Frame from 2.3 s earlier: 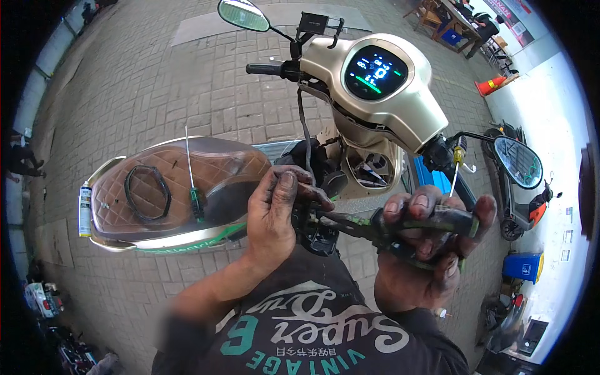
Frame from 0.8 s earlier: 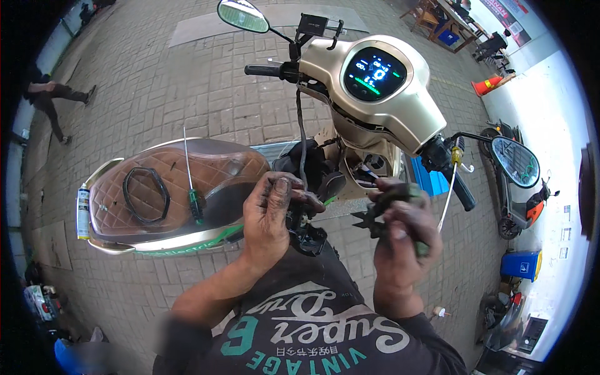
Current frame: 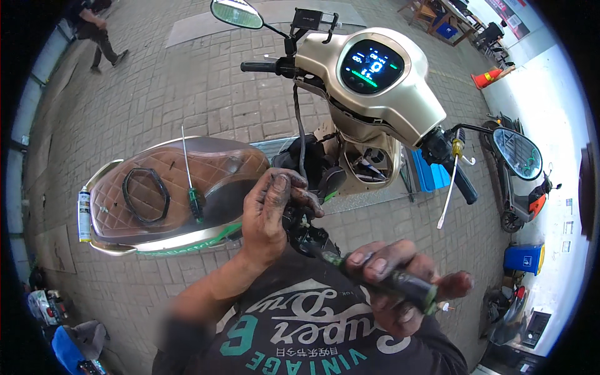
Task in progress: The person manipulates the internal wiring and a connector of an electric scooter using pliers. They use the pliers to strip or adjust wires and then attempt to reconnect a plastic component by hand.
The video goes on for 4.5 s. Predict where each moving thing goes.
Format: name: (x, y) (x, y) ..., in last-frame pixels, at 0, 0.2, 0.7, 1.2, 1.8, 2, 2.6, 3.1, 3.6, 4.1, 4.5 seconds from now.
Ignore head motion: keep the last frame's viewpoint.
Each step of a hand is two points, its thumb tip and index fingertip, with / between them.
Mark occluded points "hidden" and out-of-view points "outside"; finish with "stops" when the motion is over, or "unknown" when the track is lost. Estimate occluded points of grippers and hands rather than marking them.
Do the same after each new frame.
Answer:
green and black needle-nose pliers: (366, 272) (358, 270) (355, 266) (343, 269) (341, 268) (370, 274) (374, 244) (363, 246) (349, 265) (351, 265) (411, 222)
black wired switch housing: (303, 228) (302, 229) (304, 229) (311, 233) (309, 231) (303, 226) (303, 234) (303, 234) (306, 237) (308, 239) (297, 231)
left hand: (278, 176)/(300, 181) (277, 175)/(303, 181) (282, 171)/(310, 184) (287, 169)/(316, 181) (288, 168)/(314, 182) (275, 163)/(304, 176) (273, 162)/(306, 181) (278, 167)/(311, 180) (287, 165)/(317, 183) (288, 169)/(317, 186) (298, 186)/(299, 179)
right hand: (385, 321)/(457, 267) (400, 336)/(448, 296) (430, 326)/(399, 309) (387, 340)/(405, 310) (358, 341)/(387, 315) (413, 338)/(456, 318) (433, 291)/(489, 224) (423, 299)/(458, 239) (395, 336)/(426, 317) (404, 340)/(431, 312) (471, 290)/(486, 251)

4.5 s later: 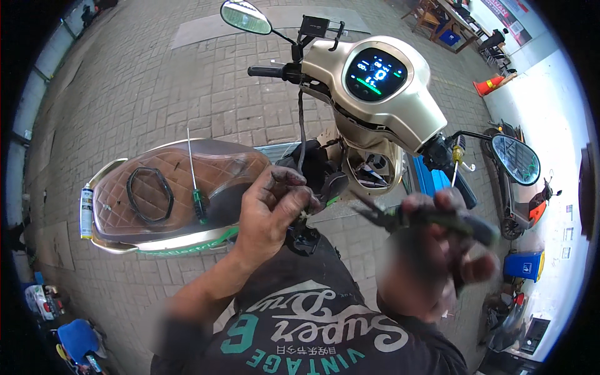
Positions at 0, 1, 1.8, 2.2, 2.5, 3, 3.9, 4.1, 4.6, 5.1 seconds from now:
green and black needle-nose pliers: (409, 219) (323, 215) (328, 212) (349, 206) (356, 202) (337, 187) (334, 211) (332, 215) (341, 239) (369, 243)
black wired switch housing: (300, 232) (294, 214) (301, 211) (325, 200) (333, 188) (314, 174) (273, 173) (273, 178) (275, 184) (284, 187)
left hand: (302, 188)/(302, 182) (271, 176)/(285, 174) (288, 166)/(296, 169) (337, 215)/(327, 177) (334, 197)/(341, 167) (326, 185)/(331, 162) (281, 144)/(292, 144) (279, 147)/(291, 147) (263, 149)/(291, 162) (273, 167)/(306, 169)
right hand: (468, 283)/(480, 246) (300, 229)/(311, 204) (311, 225)/(314, 196) (323, 216)/(342, 189) (327, 211)/(346, 186) (314, 194)/(328, 173) (321, 201)/(322, 202) (320, 206)/(321, 207) (342, 229)/(339, 229) (434, 280)/(442, 218)

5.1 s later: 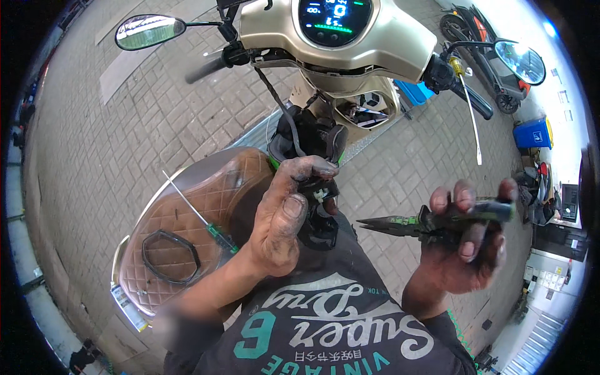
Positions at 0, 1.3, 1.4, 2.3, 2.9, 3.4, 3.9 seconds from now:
green and black needle-nose pliers: (433, 223) (403, 197) (409, 198) (424, 220) (412, 220) (414, 226) (420, 231)
black wired switch housing: (319, 208) (295, 207) (295, 208) (291, 209) (300, 215) (307, 218) (305, 219)
left hand: (296, 198)/(328, 169) (298, 230)/(303, 179) (296, 225)/(302, 174) (283, 219)/(289, 185) (290, 218)/(290, 186) (305, 229)/(304, 195) (305, 235)/(303, 197)
right hand: (508, 245)/(496, 170) (501, 189)/(470, 124) (505, 194)/(479, 123) (533, 243)/(528, 138) (517, 243)/(508, 144) (510, 245)/(505, 161) (509, 242)/(504, 161)

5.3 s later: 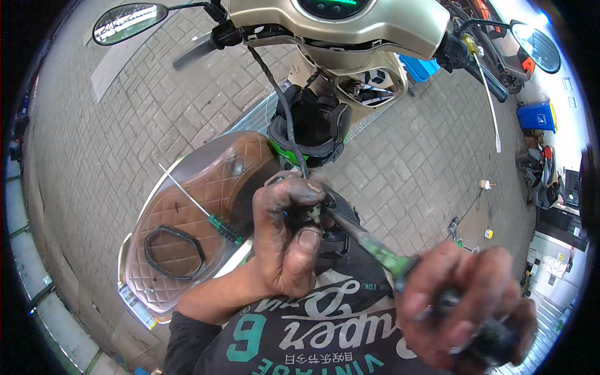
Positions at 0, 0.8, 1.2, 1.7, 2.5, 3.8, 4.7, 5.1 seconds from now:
green and black needle-nose pliers: (412, 277) (438, 231) (435, 226) (426, 222) (403, 209) (181, 200) (206, 214) (198, 224)
black wired switch housing: (319, 225) (316, 219) (314, 213) (313, 213) (308, 209) (277, 178) (317, 183) (251, 176)
left hand: (313, 236)/(306, 185) (311, 217)/(302, 184) (309, 216)/(299, 176) (291, 212)/(306, 177) (321, 202)/(306, 177) (286, 170)/(272, 152) (324, 186)/(316, 169) (267, 175)/(247, 145)

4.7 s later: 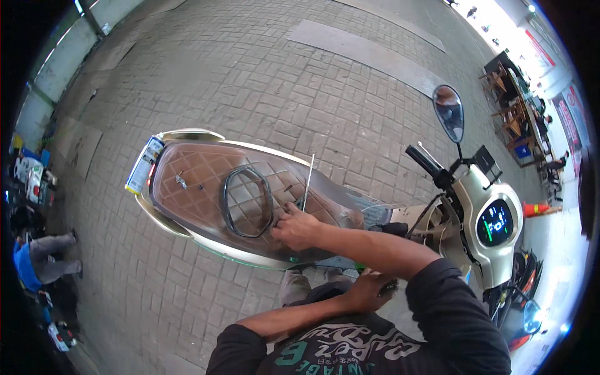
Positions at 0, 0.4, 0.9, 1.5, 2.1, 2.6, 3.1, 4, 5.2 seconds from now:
black wired switch housing: (387, 286) (394, 253) (433, 275) (434, 276) (450, 275) (449, 276) (456, 276) (467, 286) (456, 276)
left hand: (389, 291)/(395, 279) (404, 262)/(406, 238) (441, 263)/(440, 265) (442, 256)/(440, 261) (459, 250)/(457, 260) (456, 251)/(455, 262) (463, 253)/(461, 262) (475, 266)/(473, 268) (471, 255)/(465, 255)
right hand: (287, 238)/(275, 229) (436, 226)/(442, 213) (427, 286)/(437, 281) (433, 280)/(443, 275) (442, 284)/(455, 278) (442, 287)/(455, 283) (453, 280)/(464, 278) (461, 294)/(473, 292) (458, 282)/(465, 282)

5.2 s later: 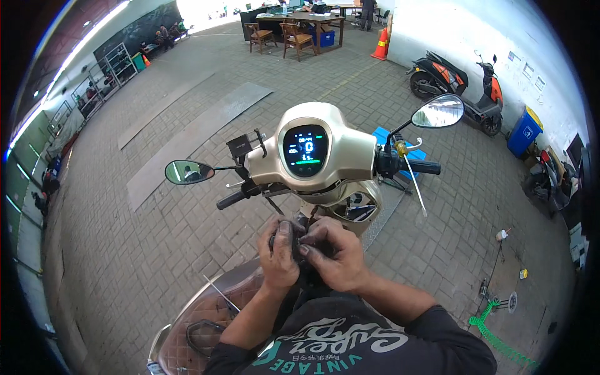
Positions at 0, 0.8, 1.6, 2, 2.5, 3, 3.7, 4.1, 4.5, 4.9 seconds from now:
black wired switch housing: (298, 247) (306, 246) (302, 214) (288, 239) (280, 233) (273, 230) (274, 240) (279, 245) (284, 251) (285, 252)
left hand: (283, 226)/(292, 224) (289, 234)/(297, 225) (323, 275)/(325, 254) (263, 248)/(264, 229) (279, 258)/(238, 215) (227, 206)/(257, 193) (226, 218)/(258, 213) (221, 232)/(260, 214) (209, 258)/(257, 212) (212, 250)/(261, 209)
right hand: (305, 248)/(309, 241) (307, 245)/(310, 235) (315, 213)/(320, 209) (304, 240)/(307, 231) (299, 237)/(301, 226) (293, 246)/(292, 232) (290, 238)/(291, 227) (293, 247)/(295, 235) (302, 250)/(303, 242) (302, 251)/(306, 242)

